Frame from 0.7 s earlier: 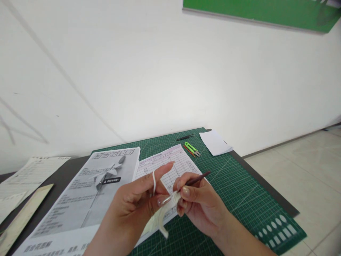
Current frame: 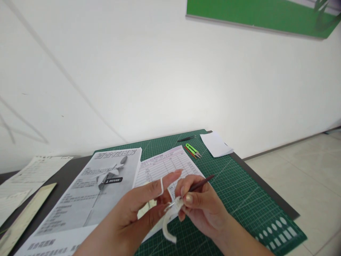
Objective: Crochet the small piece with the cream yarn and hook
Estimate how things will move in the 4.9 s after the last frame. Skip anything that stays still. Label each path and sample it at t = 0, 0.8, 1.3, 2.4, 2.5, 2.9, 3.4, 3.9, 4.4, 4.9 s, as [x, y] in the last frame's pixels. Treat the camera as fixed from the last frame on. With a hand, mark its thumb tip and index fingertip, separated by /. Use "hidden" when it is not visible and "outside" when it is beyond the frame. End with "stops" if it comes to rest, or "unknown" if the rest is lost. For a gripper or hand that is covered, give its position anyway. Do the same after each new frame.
dark-handled crochet hook: [194, 188] [200, 189] [199, 189] [202, 193] [200, 191] [197, 184] [189, 179] [195, 215] [198, 192] [199, 193]
small cream crocheted piece: [169, 216] [165, 213] [168, 213] [172, 204] [173, 203] [176, 197] [171, 190] [167, 191] [164, 200] [160, 212]
left hand: [166, 205]/[177, 176] [171, 187]/[177, 169] [172, 192]/[176, 164] [174, 197]/[172, 159] [173, 198]/[173, 159] [176, 195]/[162, 153] [171, 192]/[159, 152] [169, 188]/[159, 152] [159, 204]/[161, 153] [153, 218]/[169, 160]
right hand: [185, 199]/[185, 195] [180, 206]/[183, 198] [183, 205]/[187, 197] [180, 205]/[182, 199] [182, 205]/[184, 198] [187, 194]/[185, 192] [191, 177]/[189, 175] [186, 208]/[180, 204] [195, 199]/[195, 191] [200, 198]/[199, 192]

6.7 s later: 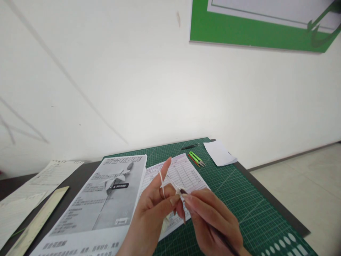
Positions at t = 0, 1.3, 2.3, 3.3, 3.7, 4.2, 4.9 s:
dark-handled crochet hook: [205, 224] [204, 198] [201, 200] [198, 192] [206, 193] [210, 196] [209, 195]
small cream crocheted piece: [178, 196] [172, 207] [166, 230] [180, 216] [181, 219] [181, 222] [181, 222]
left hand: [178, 192]/[170, 160] [165, 213]/[171, 162] [157, 232]/[181, 175] [181, 219]/[181, 171] [180, 220]/[180, 172] [178, 224]/[180, 174] [177, 226]/[180, 174]
right hand: [193, 210]/[187, 203] [202, 202]/[201, 199] [210, 200]/[206, 200] [199, 184]/[194, 192] [208, 187]/[203, 193] [212, 192]/[207, 198] [212, 189]/[207, 196]

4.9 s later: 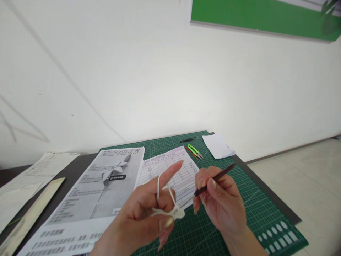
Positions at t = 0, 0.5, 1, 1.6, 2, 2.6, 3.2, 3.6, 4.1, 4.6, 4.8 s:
dark-handled crochet hook: [207, 186] [205, 187] [212, 189] [227, 197] [231, 223] [201, 219] [201, 215] [199, 213] [197, 213] [206, 203] [203, 217]
small cream crocheted piece: [177, 213] [179, 215] [179, 213] [178, 209] [172, 202] [173, 195] [171, 198] [176, 196] [174, 191] [175, 191] [175, 189]
left hand: [172, 217]/[177, 165] [176, 220]/[178, 167] [173, 218]/[178, 165] [177, 211]/[180, 165] [177, 203]/[178, 163] [174, 198]/[171, 160] [166, 182]/[167, 157] [164, 187]/[165, 159] [169, 188]/[164, 152] [169, 183]/[155, 150] [171, 182]/[161, 153]
right hand: [210, 180]/[205, 187] [207, 179]/[202, 187] [214, 187]/[208, 192] [219, 201]/[210, 202] [208, 224]/[199, 213] [191, 221]/[185, 212] [190, 223]/[188, 214] [196, 219]/[188, 212] [190, 217]/[181, 211] [196, 200]/[190, 197] [193, 211]/[184, 208]

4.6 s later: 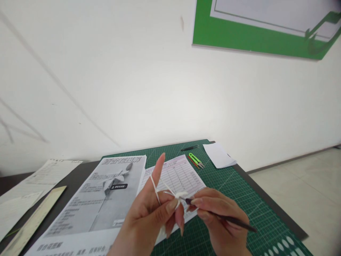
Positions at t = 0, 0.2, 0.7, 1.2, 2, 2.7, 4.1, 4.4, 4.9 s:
dark-handled crochet hook: [210, 213] [208, 228] [210, 225] [218, 193] [223, 202] [234, 215] [203, 169] [195, 180] [186, 186]
small cream crocheted piece: [180, 201] [180, 198] [174, 191] [180, 205] [185, 225] [180, 201] [187, 189] [178, 205] [172, 216]
left hand: [174, 192]/[160, 159] [177, 192]/[166, 162] [170, 188]/[147, 156] [176, 200]/[165, 159] [178, 225]/[177, 170] [175, 196]/[164, 158] [133, 164]/[134, 159] [150, 169]/[164, 164] [108, 176]/[126, 170]
right hand: [200, 210]/[195, 207] [198, 222]/[190, 217] [199, 220]/[192, 214] [217, 191]/[210, 196] [225, 207]/[216, 210] [208, 211]/[205, 209] [192, 175]/[190, 174] [184, 189]/[182, 186] [176, 195]/[176, 191]

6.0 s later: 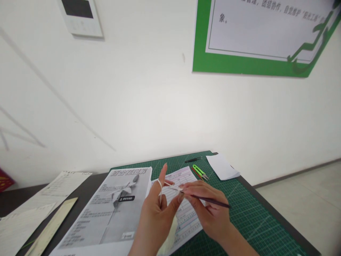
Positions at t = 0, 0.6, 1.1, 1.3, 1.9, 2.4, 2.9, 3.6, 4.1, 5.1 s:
dark-handled crochet hook: [198, 198] [197, 226] [198, 208] [196, 195] [197, 196] [196, 220] [202, 220] [211, 206] [213, 197] [198, 188]
small cream crocheted piece: [181, 194] [176, 196] [176, 196] [175, 195] [174, 195] [172, 201] [174, 199] [177, 204] [177, 208] [177, 212]
left hand: [181, 192]/[165, 167] [176, 197]/[167, 171] [174, 192]/[157, 168] [176, 190]/[151, 169] [175, 188]/[150, 169] [173, 191]/[155, 168] [175, 192]/[153, 164] [180, 199]/[168, 169] [180, 205]/[174, 173] [180, 211]/[179, 176]
right hand: [189, 197]/[183, 195] [188, 211]/[175, 201] [186, 201]/[179, 197] [184, 196]/[180, 191] [186, 198]/[184, 195] [191, 217]/[180, 208] [193, 217]/[183, 208] [198, 207]/[192, 205] [205, 201]/[200, 199] [199, 183]/[196, 189]

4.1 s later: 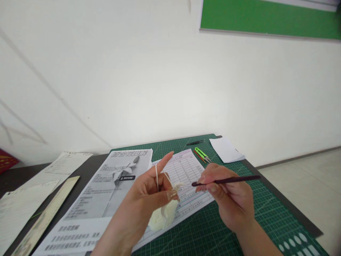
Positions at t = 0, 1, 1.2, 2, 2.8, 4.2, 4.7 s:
dark-handled crochet hook: [218, 181] [201, 171] [200, 174] [205, 200] [203, 184] [208, 179] [209, 177]
small cream crocheted piece: [175, 191] [175, 195] [176, 194] [174, 180] [174, 195] [162, 195] [163, 190]
left hand: [179, 189]/[172, 154] [178, 195]/[178, 157] [179, 193]/[174, 154] [174, 174]/[152, 151] [173, 196]/[174, 155] [179, 189]/[176, 157] [184, 190]/[174, 158]
right hand: [208, 185]/[203, 184] [202, 165]/[197, 171] [196, 171]/[194, 173] [191, 194]/[184, 186] [201, 188]/[201, 185] [207, 180]/[206, 177] [207, 178]/[206, 176]

